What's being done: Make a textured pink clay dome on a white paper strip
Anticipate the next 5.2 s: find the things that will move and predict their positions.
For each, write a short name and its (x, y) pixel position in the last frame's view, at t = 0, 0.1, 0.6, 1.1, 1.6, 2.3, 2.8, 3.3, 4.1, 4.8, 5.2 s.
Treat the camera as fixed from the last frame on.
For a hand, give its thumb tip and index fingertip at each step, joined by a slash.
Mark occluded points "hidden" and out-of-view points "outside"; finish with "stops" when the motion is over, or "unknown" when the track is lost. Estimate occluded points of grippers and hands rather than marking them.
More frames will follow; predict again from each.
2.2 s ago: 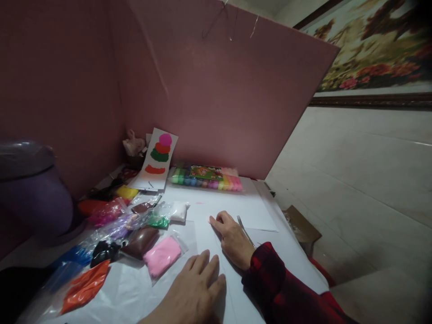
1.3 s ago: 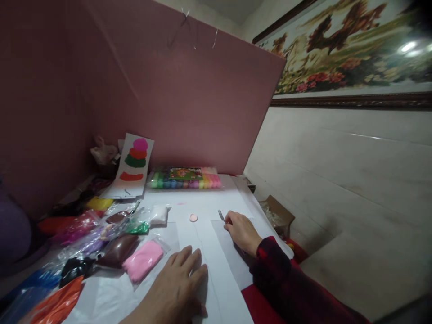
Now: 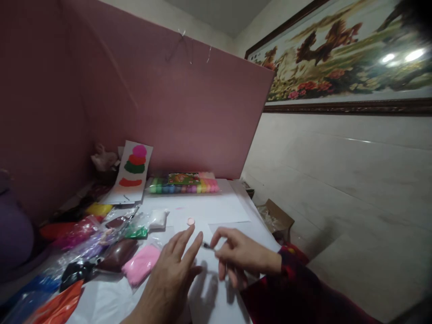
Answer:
small metal fork: (221, 257) (213, 279) (208, 210) (208, 203) (205, 205) (203, 204) (202, 201) (201, 199) (200, 201) (197, 197) (202, 194)
left hand: (193, 268)/(203, 243) (195, 266)/(201, 259) (193, 224)/(198, 242) (192, 249)/(197, 249) (192, 250)/(195, 249) stops
right hand: (215, 251)/(214, 244) (209, 276)/(208, 265) (197, 213)/(193, 225) (196, 210)/(200, 213) (197, 212)/(199, 213) (197, 214)/(197, 213) (197, 213)/(197, 211) (198, 209)/(198, 207) (194, 211)/(194, 210) (194, 208)/(194, 207) (196, 203)/(196, 201)

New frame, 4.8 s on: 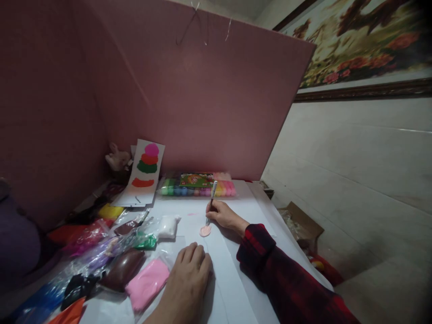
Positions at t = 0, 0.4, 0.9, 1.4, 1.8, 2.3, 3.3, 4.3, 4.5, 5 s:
small metal fork: (211, 202) (216, 199) (208, 205) (202, 208) (196, 206) (195, 204) (205, 205) (207, 201) (205, 205) (211, 199)
right hand: (208, 215)/(207, 213) (209, 209)/(210, 207) (201, 219)/(202, 217) (200, 223)/(201, 221) (196, 221)/(199, 221) (195, 216)/(199, 218) (201, 218)/(204, 218) (203, 213)/(206, 213) (202, 217)/(206, 217) (203, 209)/(207, 210)

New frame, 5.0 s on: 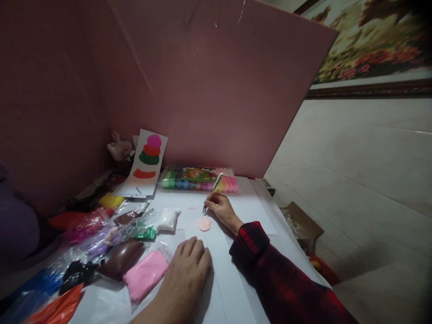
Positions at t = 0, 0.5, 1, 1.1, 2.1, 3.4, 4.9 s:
small metal fork: (213, 193) (205, 200) (212, 195) (207, 198) (203, 200) (200, 203) (200, 196)
right hand: (204, 203)/(208, 205) (200, 212)/(203, 213) (204, 203)/(207, 208) (202, 208)/(206, 212) (200, 214)/(204, 216) (194, 218)/(202, 218) (196, 205)/(201, 210)

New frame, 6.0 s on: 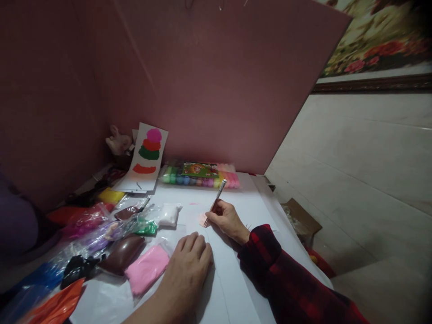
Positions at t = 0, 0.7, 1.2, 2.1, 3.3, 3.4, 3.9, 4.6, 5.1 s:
small metal fork: (215, 202) (216, 199) (213, 193) (215, 199) (213, 191) (212, 194) (206, 197) (212, 192) (213, 190)
right hand: (207, 213)/(210, 213) (210, 209)/(212, 210) (209, 203)/(211, 205) (209, 210)/(212, 211) (206, 201)/(209, 202) (205, 206)/(209, 206) (203, 210)/(206, 211) (205, 202)/(207, 203) (206, 198)/(208, 200)

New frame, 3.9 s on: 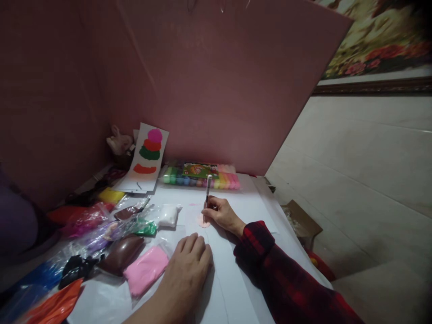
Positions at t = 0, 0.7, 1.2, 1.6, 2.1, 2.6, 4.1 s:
small metal fork: (207, 198) (212, 193) (214, 191) (207, 194) (207, 196) (209, 194) (212, 192)
right hand: (203, 210)/(206, 212) (205, 202)/(207, 204) (206, 199)/(208, 201) (203, 205)/(207, 206) (202, 207)/(206, 208) (203, 205)/(206, 206) (203, 201)/(205, 204)

